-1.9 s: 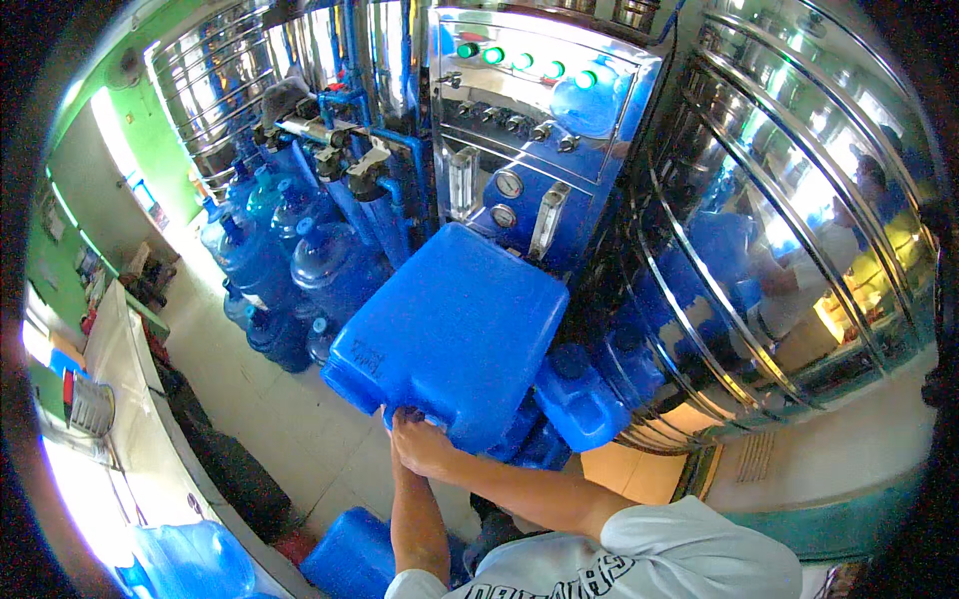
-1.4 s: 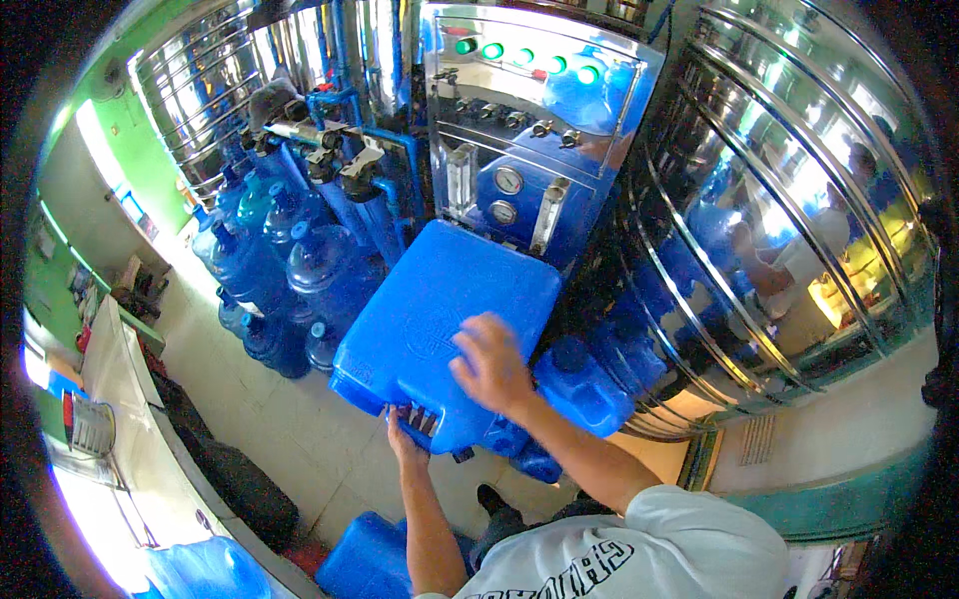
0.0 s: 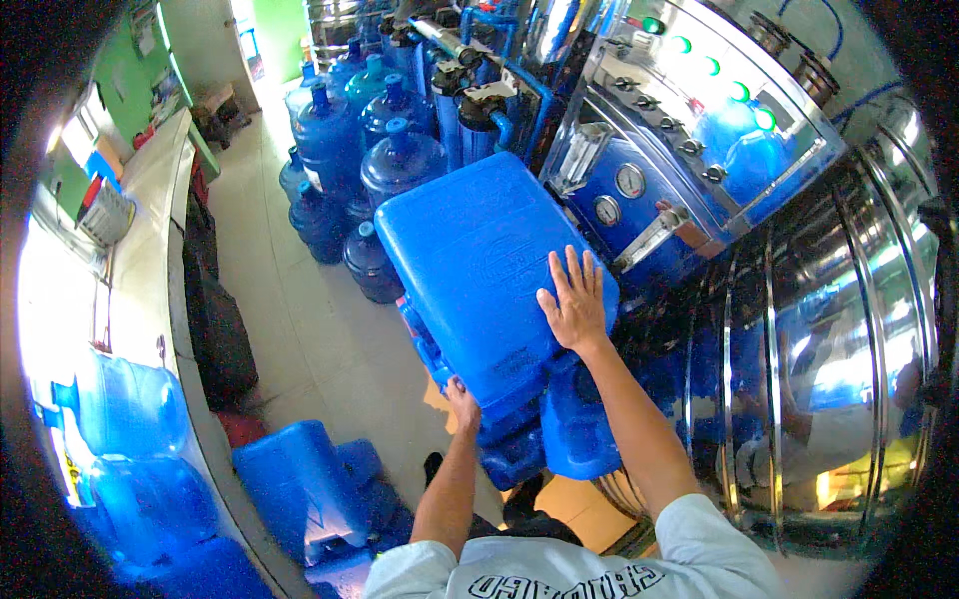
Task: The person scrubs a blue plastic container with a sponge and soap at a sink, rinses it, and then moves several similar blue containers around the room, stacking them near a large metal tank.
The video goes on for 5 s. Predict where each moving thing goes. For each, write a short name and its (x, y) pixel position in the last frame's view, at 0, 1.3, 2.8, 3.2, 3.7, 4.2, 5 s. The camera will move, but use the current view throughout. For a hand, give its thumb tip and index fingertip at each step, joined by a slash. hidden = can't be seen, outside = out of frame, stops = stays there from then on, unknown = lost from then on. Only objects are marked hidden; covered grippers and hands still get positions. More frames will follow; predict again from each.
large blue rectangular water container: (491, 285) (484, 266) (449, 556) (487, 565) (519, 497) (521, 446) (519, 468)
small blue jerrycan with dark cap: (578, 422) (578, 422) (578, 422) (581, 423) (618, 557) (633, 582) (624, 589)
left hand: (466, 378)/(457, 377) (421, 301)/(396, 294) (442, 554)/(430, 553) (488, 590)/(479, 593) (573, 563)/(560, 560) (569, 508)/(564, 508) (557, 533)/(551, 527)
right hand: (536, 290)/(552, 252) (554, 314)/(588, 293) (524, 533)/(522, 507) (590, 439)/(609, 423) (628, 573)/(644, 559) outside/(654, 592) outside/(644, 594)

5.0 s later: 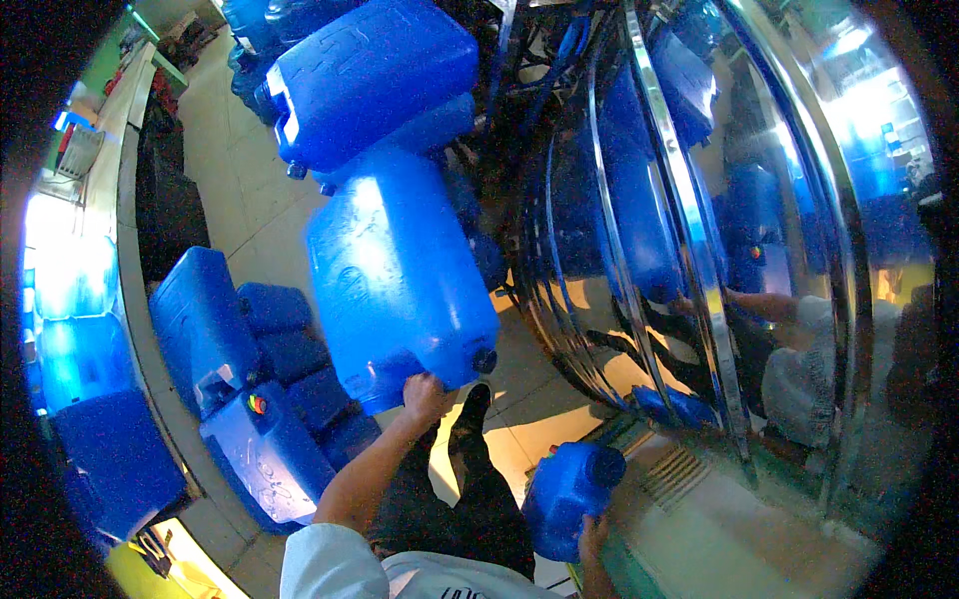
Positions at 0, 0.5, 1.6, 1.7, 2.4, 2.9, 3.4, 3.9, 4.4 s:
large blue rectangular water container: (399, 285) (437, 248) (392, 252) stops
small blue jerrycan with dark cap: (569, 499) (570, 498) (482, 353) (456, 297) (484, 160) (458, 174) (404, 156) (431, 131) (434, 131)
left hand: (454, 390)/(446, 381) (485, 339)/(487, 329) (258, 335)/(305, 311) (279, 360)/(301, 351) (366, 498)/(380, 498) (339, 494)/(350, 496) (376, 381)/(371, 377) (417, 334)/(407, 329) (372, 480)/(380, 484)
right hand: (584, 519)/(595, 512) (572, 527)/(589, 516) (543, 398)/(554, 382) (522, 325)/(530, 318) (527, 136)/(541, 118) (513, 173)/(535, 138) (477, 145)/(465, 109) (516, 85)/(495, 58) (510, 59)/(492, 28)

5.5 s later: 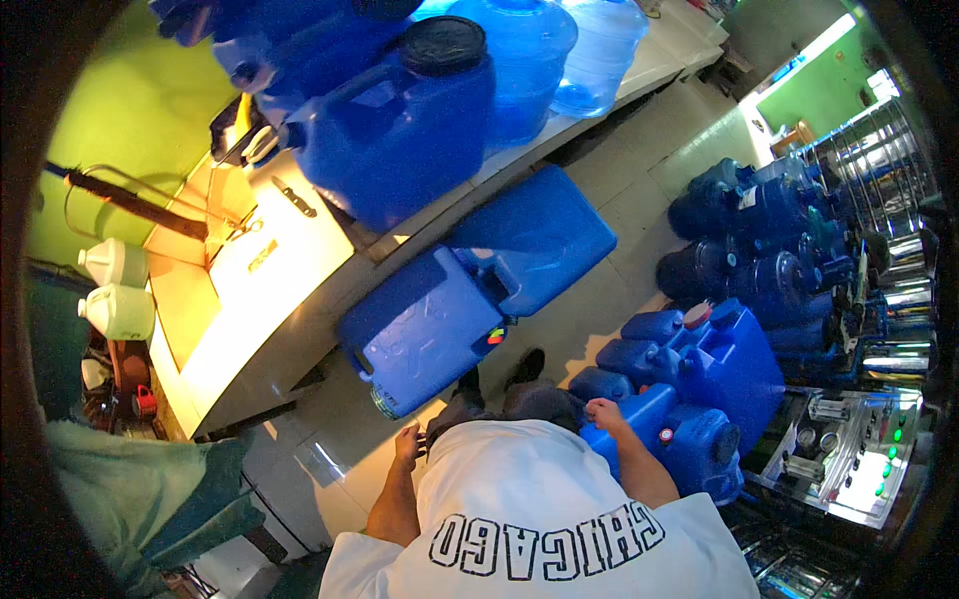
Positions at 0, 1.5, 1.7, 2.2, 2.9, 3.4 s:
left hand: (418, 423)/(421, 427) (623, 216)/(606, 228) (642, 167)/(625, 174) (670, 129)/(659, 134) (707, 97)/(699, 103) (729, 79)/(723, 82)
right hand: (584, 402)/(583, 402) (671, 248)/(668, 257) (688, 228)/(678, 241) (715, 179)/(712, 183) (744, 131)/(738, 138) (767, 118)/(764, 121)

